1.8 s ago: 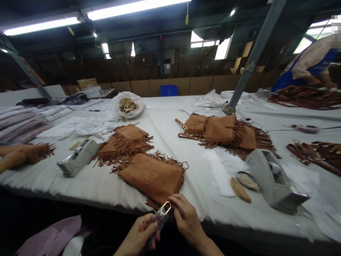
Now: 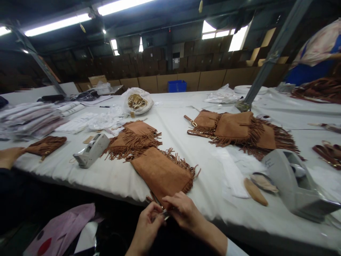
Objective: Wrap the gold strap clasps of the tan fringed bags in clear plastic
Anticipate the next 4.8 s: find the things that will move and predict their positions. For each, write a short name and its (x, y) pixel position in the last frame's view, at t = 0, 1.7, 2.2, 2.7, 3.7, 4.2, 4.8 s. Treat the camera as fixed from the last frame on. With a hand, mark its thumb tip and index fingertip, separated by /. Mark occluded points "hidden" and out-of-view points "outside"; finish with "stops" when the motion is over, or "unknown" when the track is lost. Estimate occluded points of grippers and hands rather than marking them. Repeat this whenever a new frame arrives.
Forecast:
long clear plastic strap sleeve: (164, 214) hidden hidden (172, 218) (164, 226) (163, 222) (168, 217)
piece of clear tape: hidden hidden outside (308, 239) (167, 218) (167, 215) hidden
right hand: (169, 207)/(162, 206) (331, 197)/(336, 190) outside (298, 232)/(310, 228) (167, 213)/(174, 207) (169, 216)/(176, 208) (170, 213)/(177, 205)

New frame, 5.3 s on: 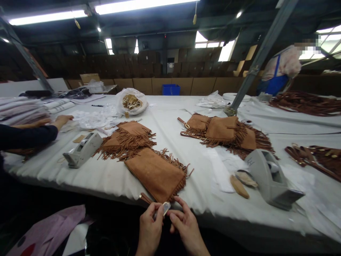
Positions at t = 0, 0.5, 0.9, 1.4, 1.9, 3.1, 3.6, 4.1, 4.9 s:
long clear plastic strap sleeve: (165, 209) (172, 217) (175, 220) (177, 219) hidden hidden hidden hidden (180, 214)
small clear plastic wrap piece: hidden hidden hidden hidden hidden hidden hidden (235, 161) (186, 183)
left hand: (164, 203)/(165, 208) (171, 208)/(170, 204) (162, 208)/(160, 199) (167, 204)/(166, 203) (170, 204)/(165, 202) unknown
right hand: (171, 210)/(175, 197) (170, 202)/(175, 191) (176, 194)/(180, 185) (179, 195)/(181, 188) (175, 222)/(171, 208) (251, 179)/(244, 172) (242, 163)/(238, 162) (235, 159)/(234, 156) (185, 191)/(186, 180)

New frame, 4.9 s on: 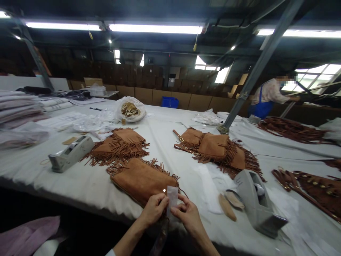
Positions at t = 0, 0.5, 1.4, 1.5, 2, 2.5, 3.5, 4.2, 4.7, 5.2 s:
small clear plastic wrap piece: (172, 198) (171, 202) (175, 187) (176, 188) (176, 189) (174, 190) (173, 188) (172, 187) (173, 189) (178, 189)
left hand: (170, 197)/(168, 206) (171, 202)/(169, 206) (166, 197)/(169, 205) (166, 197)/(169, 205) (168, 199)/(171, 206) (168, 199)/(171, 207) (168, 199)/(171, 202) (166, 202)/(166, 193) (162, 207)/(163, 194) (162, 209)/(169, 206)
right hand: (170, 206)/(173, 194) (168, 212)/(172, 197) (174, 191)/(175, 187) (175, 190)/(176, 186) (175, 191)/(177, 186) (174, 192)/(172, 194) (175, 189)/(174, 197) (172, 190)/(173, 202) (168, 196)/(165, 201) (172, 198)/(170, 200)

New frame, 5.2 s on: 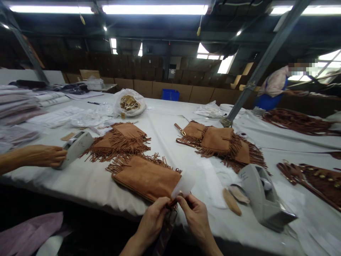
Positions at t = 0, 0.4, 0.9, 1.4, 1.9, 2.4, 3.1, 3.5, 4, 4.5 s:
small clear plastic wrap piece: (183, 187) (181, 197) (174, 193) (176, 195) (180, 197) (179, 201) (177, 199) (177, 199) (178, 198) (179, 200)
left hand: (167, 207)/(174, 204) (169, 206)/(168, 202) (171, 209)/(171, 197) (171, 210)/(172, 204) (170, 208)/(172, 198) (170, 204)/(170, 207) (172, 202)/(171, 201) (171, 201)/(167, 207) (174, 203)/(173, 208) (173, 208)/(176, 213)
right hand: (177, 197)/(175, 198) (172, 201)/(171, 208) (171, 207)/(164, 201) (176, 198)/(173, 205) (174, 204)/(172, 202) (173, 212)/(172, 198) (172, 201)/(172, 207) (174, 203)/(173, 204) (175, 201)/(176, 206) (177, 202)/(177, 201)

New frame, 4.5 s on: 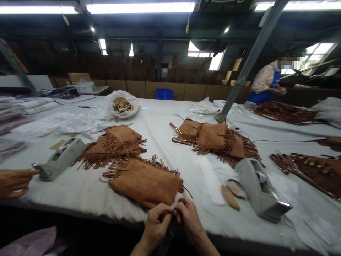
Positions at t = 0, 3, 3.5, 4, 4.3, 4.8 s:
small clear plastic wrap piece: (177, 202) (175, 209) (177, 209) (176, 210) stops
piece of clear tape: hidden (289, 217) (302, 217) (295, 231) (243, 229) (181, 207)
right hand: (175, 204)/(175, 203) (284, 214)/(299, 216) (296, 211)/(316, 212) (295, 231)/(312, 232) (242, 226)/(251, 218) (174, 210)/(179, 201)

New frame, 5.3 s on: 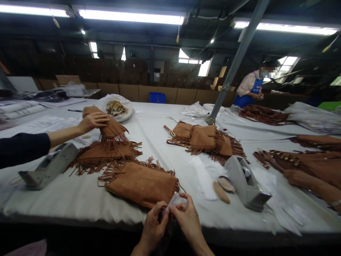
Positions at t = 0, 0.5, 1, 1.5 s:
small clear plastic wrap piece: (174, 201) (175, 200) (169, 197) (169, 195)
right hand: (171, 204)/(178, 195) (172, 204)/(181, 191) (179, 198)/(177, 183) (170, 204)/(173, 189)

